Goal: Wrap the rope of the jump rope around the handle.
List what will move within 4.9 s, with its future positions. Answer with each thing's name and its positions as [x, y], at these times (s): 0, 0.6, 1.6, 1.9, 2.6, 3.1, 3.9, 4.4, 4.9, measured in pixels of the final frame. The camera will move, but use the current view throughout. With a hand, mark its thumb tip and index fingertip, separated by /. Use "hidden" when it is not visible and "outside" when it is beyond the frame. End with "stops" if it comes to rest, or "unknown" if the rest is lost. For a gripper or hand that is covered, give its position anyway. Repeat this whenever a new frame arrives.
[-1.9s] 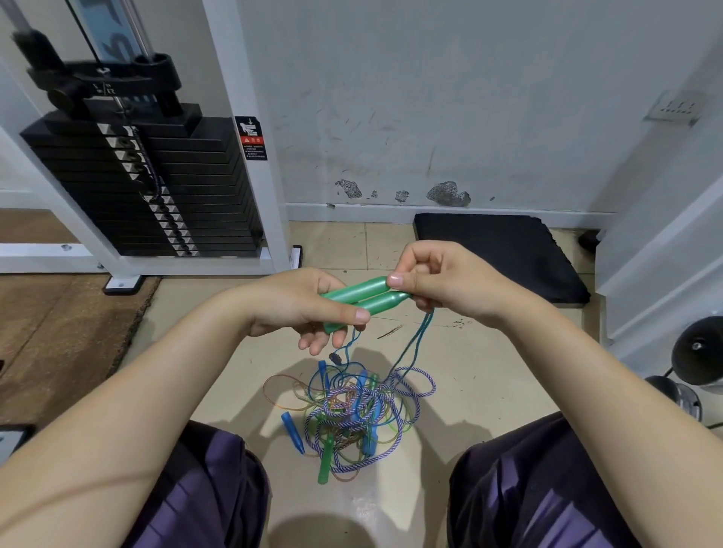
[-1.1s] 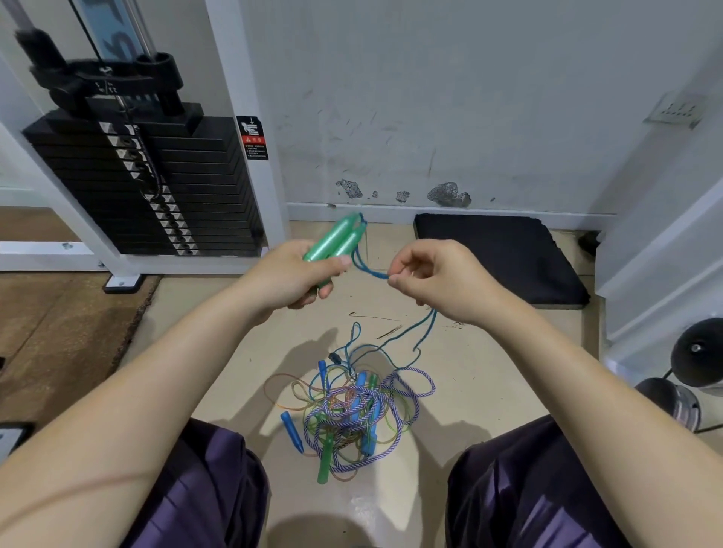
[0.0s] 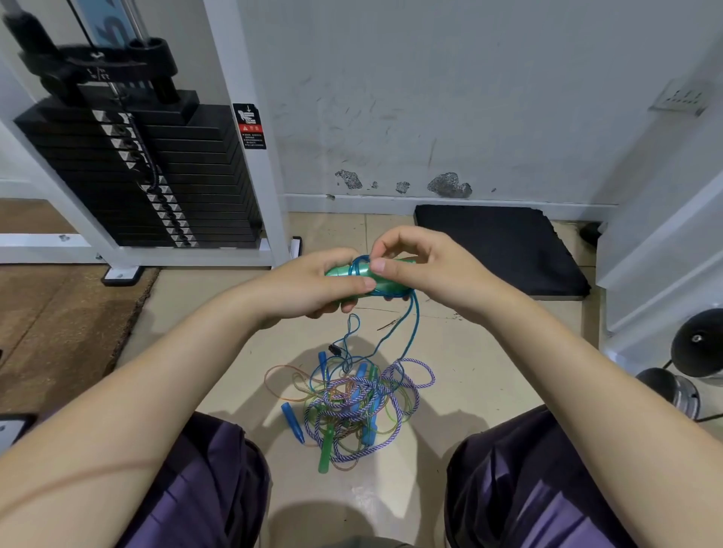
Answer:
jump rope with green handles and blue cord: [368, 278] [378, 269] [347, 222] [375, 271] [377, 301] [383, 305] [338, 224] [384, 293] [382, 299]
left hand: [373, 281]/[368, 285] [373, 263]/[367, 282] [335, 220]/[336, 224] [367, 264]/[367, 273] [395, 302]/[364, 324] [390, 308]/[376, 324] [339, 218]/[332, 255] [395, 297]/[361, 315] [389, 305]/[369, 325]
right hand: [371, 267]/[375, 262] [374, 277]/[371, 259] [356, 271]/[356, 283] [381, 242]/[399, 254] [353, 264]/[386, 279] [360, 272]/[373, 282] [362, 265]/[380, 283] [373, 261]/[389, 273] [362, 271]/[392, 273]

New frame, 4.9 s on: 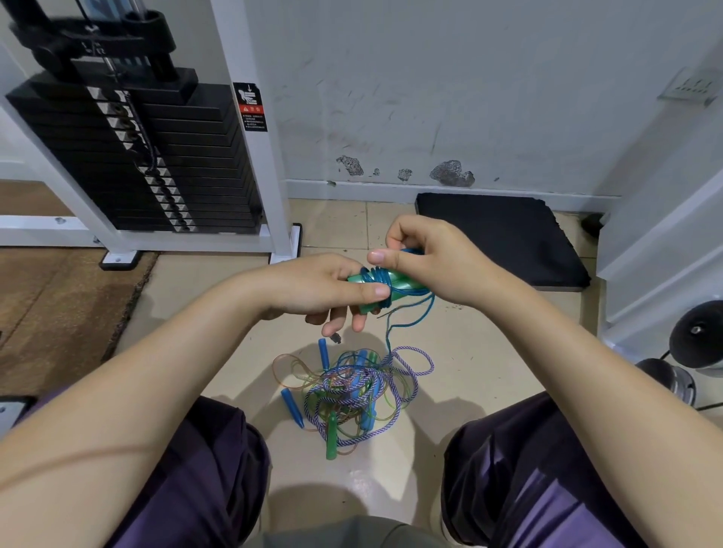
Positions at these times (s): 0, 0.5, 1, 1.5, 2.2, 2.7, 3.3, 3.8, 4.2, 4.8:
jump rope with green handles and blue cord: [386, 285] [390, 286] [366, 198] [365, 257] [377, 270] [335, 191] [378, 283] [378, 272] [356, 199] [322, 203]
left hand: [394, 290]/[373, 310] [399, 290]/[379, 305] [360, 197]/[362, 233] [369, 256]/[349, 283] [381, 268]/[363, 290] [332, 181]/[337, 223] [380, 291]/[352, 304] [379, 277]/[359, 291] [349, 195]/[348, 229] [328, 196]/[319, 229]
right hand: [367, 256]/[397, 258] [373, 248]/[394, 256] [378, 237]/[376, 235] [380, 239]/[390, 248] [372, 239]/[393, 246] [371, 244]/[358, 244] [366, 254]/[385, 260] [369, 241]/[379, 244] [376, 232]/[364, 230] [379, 242]/[387, 257]

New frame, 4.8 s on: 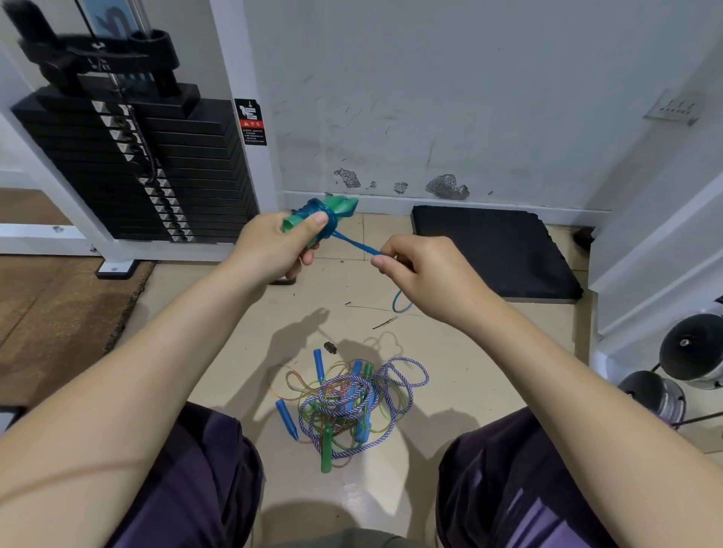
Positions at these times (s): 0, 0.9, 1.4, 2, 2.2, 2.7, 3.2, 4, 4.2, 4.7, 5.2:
jump rope with green handles and blue cord: [320, 217] [372, 291] [371, 287] [376, 292] [376, 292] [370, 249] [352, 230] [345, 267] [372, 289] [368, 286] [342, 227]
left hand: [325, 211]/[316, 242] [382, 293]/[351, 311] [380, 290]/[378, 299] [378, 305]/[383, 299] [394, 297]/[387, 295] [369, 256]/[379, 225] [350, 236]/[349, 217] [354, 274]/[353, 257] [372, 307]/[385, 279] [380, 293]/[382, 270] [343, 219]/[348, 207]
right hand: [375, 255]/[382, 269] [380, 253]/[382, 263] [372, 256]/[373, 262] [368, 266]/[384, 260] [366, 266]/[391, 266] [407, 202]/[363, 236] [377, 251]/[374, 263] [381, 254]/[381, 258] [380, 260]/[383, 265] [371, 266]/[397, 250] [379, 253]/[372, 253]

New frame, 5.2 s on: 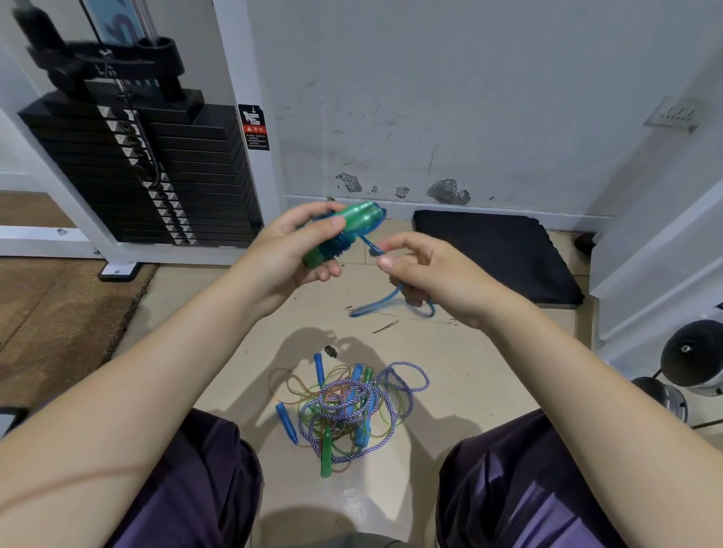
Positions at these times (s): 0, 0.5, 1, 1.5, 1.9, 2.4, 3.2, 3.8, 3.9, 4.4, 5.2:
jump rope with green handles and blue cord: [342, 232] [316, 224] [342, 234] [330, 226] [366, 297] [369, 295] [351, 254] [305, 226] [309, 227] [350, 278] [357, 296]
left hand: [344, 224]/[348, 212] [320, 214]/[318, 206] [351, 232]/[351, 215] [340, 234]/[332, 212] [363, 319]/[383, 280] [384, 301]/[386, 266] [358, 243]/[355, 238] [321, 210]/[298, 209] [326, 215]/[300, 213] [374, 281]/[362, 269] [378, 287]/[378, 291]
right hand: [379, 258]/[373, 257] [374, 327]/[371, 293] [371, 276]/[367, 283] [368, 264]/[367, 283] [372, 273]/[400, 268] [377, 262]/[390, 258] [370, 281]/[361, 260] [371, 266]/[366, 292] [367, 269]/[367, 293] [384, 254]/[383, 274] [388, 256]/[383, 253]

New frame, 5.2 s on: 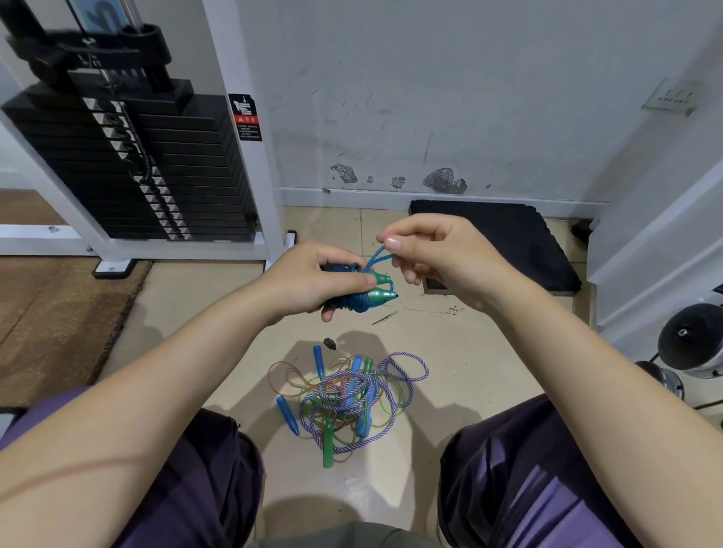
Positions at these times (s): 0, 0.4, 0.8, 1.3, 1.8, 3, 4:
jump rope with green handles and blue cord: [355, 287] [354, 287] [348, 284] [349, 289] [340, 266] [346, 268] [346, 270]
left hand: [375, 277]/[376, 282] [376, 276]/[376, 278] [371, 274]/[366, 272] [371, 283]/[366, 279] [366, 253]/[360, 249] [365, 263]/[359, 255] [369, 265]/[363, 253]
right hand: [385, 246]/[380, 243] [384, 252]/[394, 256] [386, 273]/[387, 271] [384, 295]/[389, 285] [395, 258]/[399, 250] [379, 264]/[389, 260] [375, 262]/[391, 255]

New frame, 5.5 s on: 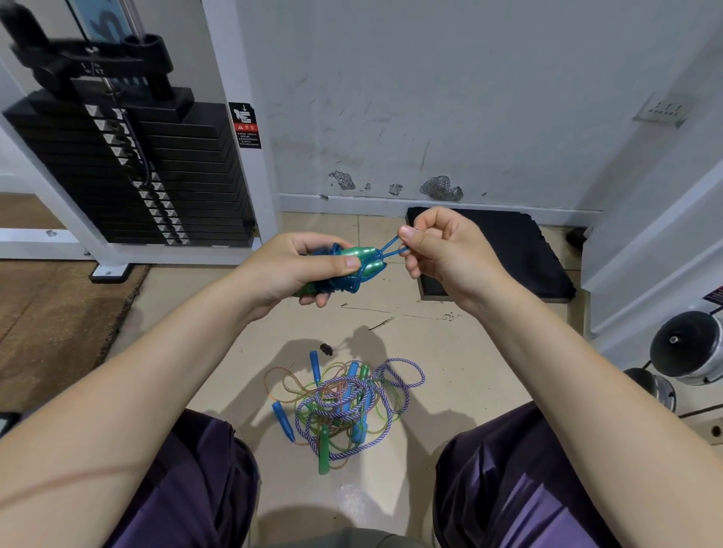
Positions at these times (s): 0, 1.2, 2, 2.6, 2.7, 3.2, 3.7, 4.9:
jump rope with green handles and blue cord: [342, 269] [341, 290] [343, 298] [344, 287] [344, 284] [327, 247] [346, 315] [372, 326]
left hand: [359, 264]/[361, 257] [372, 274]/[370, 282] [375, 300]/[364, 300] [377, 287]/[367, 283] [378, 281]/[366, 283] [343, 250]/[325, 247] [350, 313]/[334, 313] [339, 356]/[337, 359]
right hand: [400, 232]/[417, 235] [382, 263]/[373, 243] [376, 275]/[387, 266] [383, 250]/[382, 260] [390, 241]/[388, 251] [380, 226]/[395, 242] [377, 312]/[382, 317] [362, 365]/[363, 363]

